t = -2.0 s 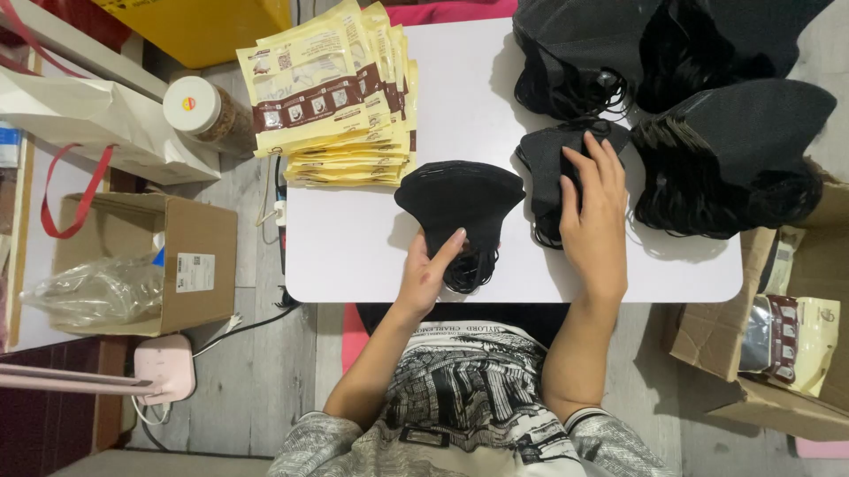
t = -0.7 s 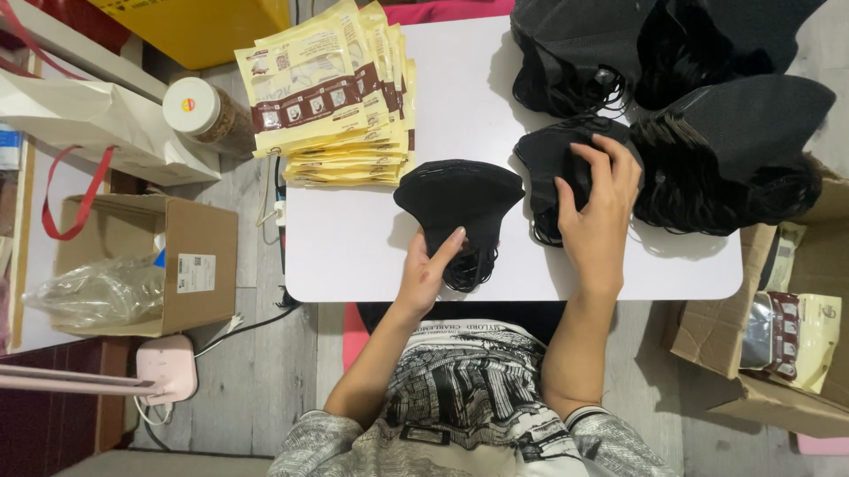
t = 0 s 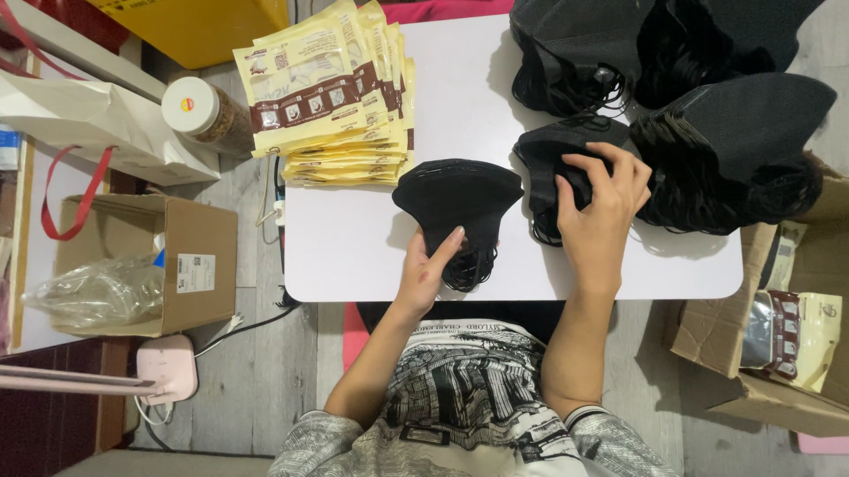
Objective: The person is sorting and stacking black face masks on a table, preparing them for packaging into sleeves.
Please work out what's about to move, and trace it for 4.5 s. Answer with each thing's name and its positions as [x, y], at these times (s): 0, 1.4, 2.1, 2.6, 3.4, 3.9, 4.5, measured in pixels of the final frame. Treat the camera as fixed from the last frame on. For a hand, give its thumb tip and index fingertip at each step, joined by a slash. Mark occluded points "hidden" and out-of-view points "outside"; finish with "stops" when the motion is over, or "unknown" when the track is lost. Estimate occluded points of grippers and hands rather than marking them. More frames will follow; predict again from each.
black face mask: [560, 172] [565, 192] [582, 203] [583, 211] [574, 212] [547, 237] [532, 239]
left hand: [481, 225]/[472, 226] [472, 230]/[465, 225] [461, 233]/[463, 213] [461, 235]/[459, 212] [469, 230]/[464, 228] stops
right hand: [559, 178]/[565, 164] [583, 177]/[585, 174] [619, 186]/[621, 191] [629, 192]/[630, 197] [623, 191]/[612, 194] [588, 208]/[582, 216] [576, 213]/[564, 213]

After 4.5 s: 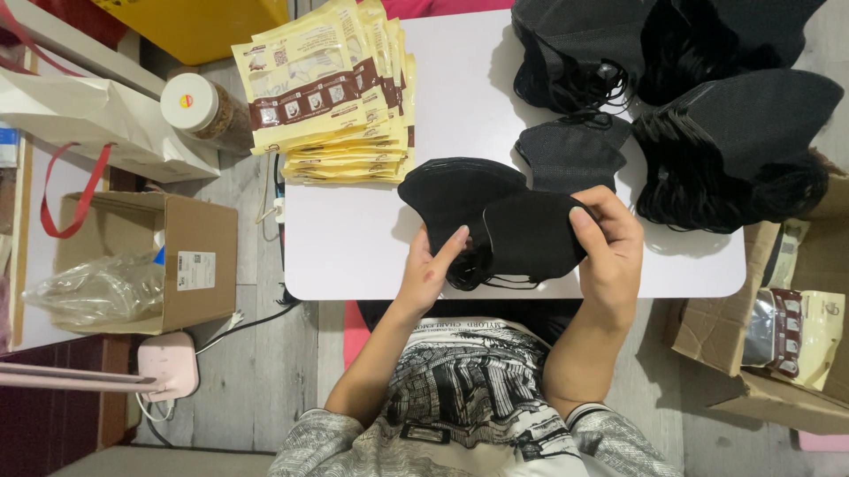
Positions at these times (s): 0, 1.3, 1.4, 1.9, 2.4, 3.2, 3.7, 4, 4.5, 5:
black face mask: [533, 236] [472, 255] [469, 246] [468, 226] [468, 222] [465, 218] hidden hidden hidden hidden
left hand: [470, 227]/[466, 227] [472, 232]/[469, 218] [473, 232]/[470, 219] [471, 242]/[470, 228] [475, 243]/[469, 229] [470, 242]/[466, 228] [456, 244]/[463, 226] [434, 233]/[461, 213] [468, 243]/[471, 219] [468, 243]/[471, 222]
right hand: [578, 209]/[566, 210] [509, 234]/[506, 228] [509, 225]/[507, 220] [509, 212]/[513, 213] [505, 204]/[520, 208] [500, 193]/[525, 202] [493, 192]/[526, 165] [491, 192]/[521, 167] [495, 191]/[521, 166] [493, 204]/[517, 169]

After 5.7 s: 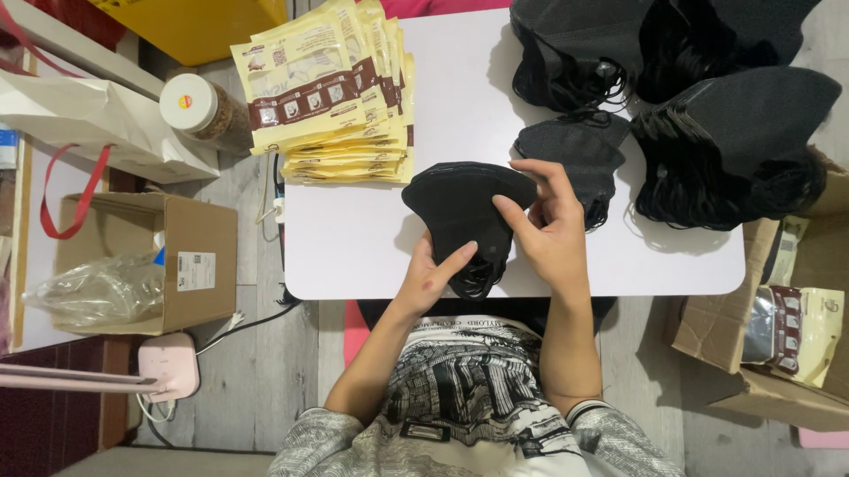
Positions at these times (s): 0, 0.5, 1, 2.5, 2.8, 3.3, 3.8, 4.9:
black face mask: [574, 156] [574, 156] [574, 156] [574, 156] [574, 156] [574, 156] [560, 160] [564, 174]
right hand: [496, 197]/[513, 163] [494, 194]/[514, 162] [499, 196]/[516, 166] [560, 172]/[576, 145] [552, 178]/[571, 143] [549, 180]/[580, 141] [548, 179]/[588, 136] [555, 184]/[577, 164]

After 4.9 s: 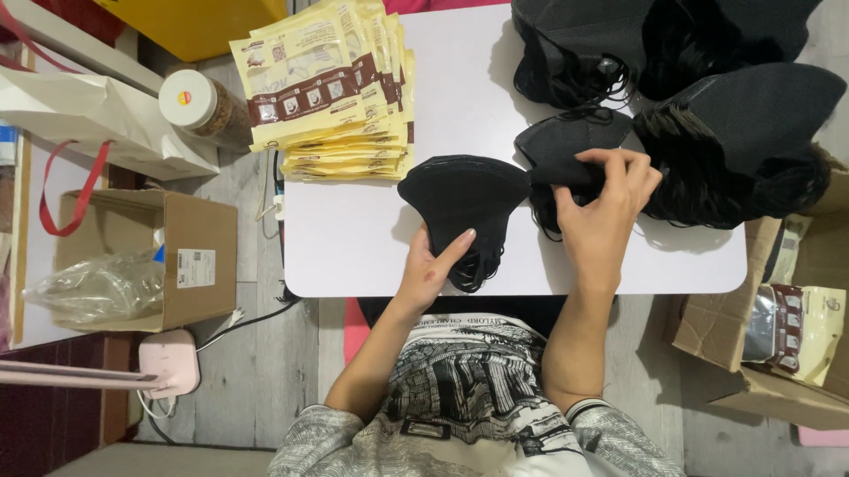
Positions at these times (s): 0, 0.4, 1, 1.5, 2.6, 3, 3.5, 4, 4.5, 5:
black face mask: [566, 172] [562, 180] [571, 189] [596, 198] [529, 275] [505, 283] [473, 288] [469, 244] [467, 228] [464, 222]
left hand: [470, 234]/[462, 213] [471, 233]/[462, 212] [471, 233]/[463, 214] [468, 235]/[462, 213] [475, 231]/[465, 215] [478, 231]/[468, 221] [479, 230]/[469, 225] [482, 237]/[472, 224] [477, 244]/[466, 233] [475, 242]/[467, 237]
right hand: [556, 182]/[579, 162] [577, 175]/[591, 155] [591, 177]/[597, 179] [648, 191]/[652, 195] [569, 241]/[565, 243] [543, 255]/[534, 256] [502, 259]/[490, 256] [508, 224]/[513, 220] [506, 204]/[522, 211] [503, 198]/[522, 210]

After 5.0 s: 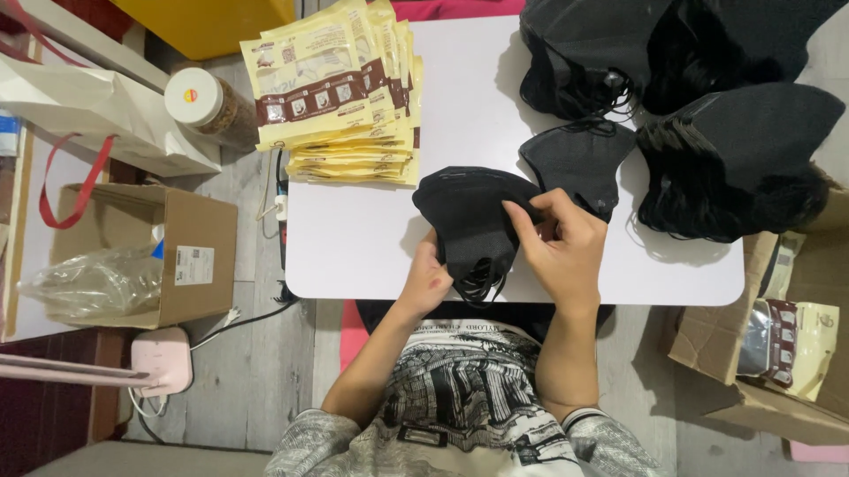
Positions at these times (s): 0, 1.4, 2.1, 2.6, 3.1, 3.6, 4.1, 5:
stack of black face masks: [475, 219] [478, 235] [479, 262] [465, 236] [466, 233] [460, 237] [460, 240] [484, 251]
left hand: [481, 245]/[472, 240] [435, 258]/[457, 225] [484, 282]/[470, 250] [485, 254]/[467, 218] [475, 257]/[478, 221] [467, 259]/[470, 227] [476, 259]/[471, 245] [469, 258]/[454, 244]
right hand: [510, 203]/[529, 215] [505, 208]/[522, 214] [477, 272]/[489, 250] [452, 266]/[487, 185] [455, 257]/[499, 180] [453, 257]/[493, 179] [468, 262]/[463, 221] [503, 252]/[509, 224]

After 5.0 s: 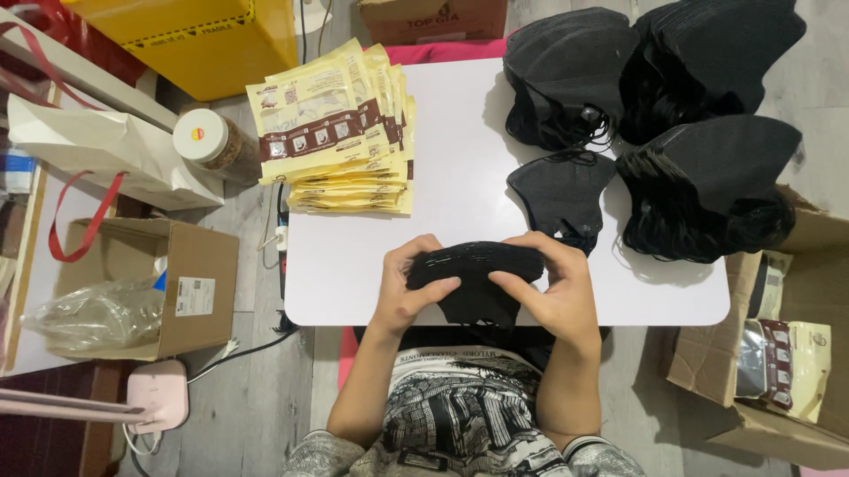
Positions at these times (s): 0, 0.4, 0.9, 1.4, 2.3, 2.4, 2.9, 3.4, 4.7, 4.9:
stack of black face masks: [475, 276] [480, 265] [482, 287] [473, 288] [477, 278] [479, 279] [478, 272] [478, 272] [468, 252] [467, 252]
left hand: [461, 282]/[446, 269] [491, 306]/[472, 255] [487, 317]/[489, 266] [478, 320]/[485, 301] [488, 327]/[471, 272] [486, 310]/[473, 273] [477, 295]/[476, 261] [477, 307]/[475, 264] [479, 269]/[474, 256] [479, 270]/[473, 254]
right hand: [493, 275]/[497, 249] [504, 248]/[512, 231] [509, 278]/[513, 262] [500, 285]/[510, 270] [509, 275]/[520, 264] [510, 276]/[520, 265] [508, 263]/[516, 249] [510, 256]/[516, 241] [564, 207]/[576, 181] [562, 212]/[575, 178]

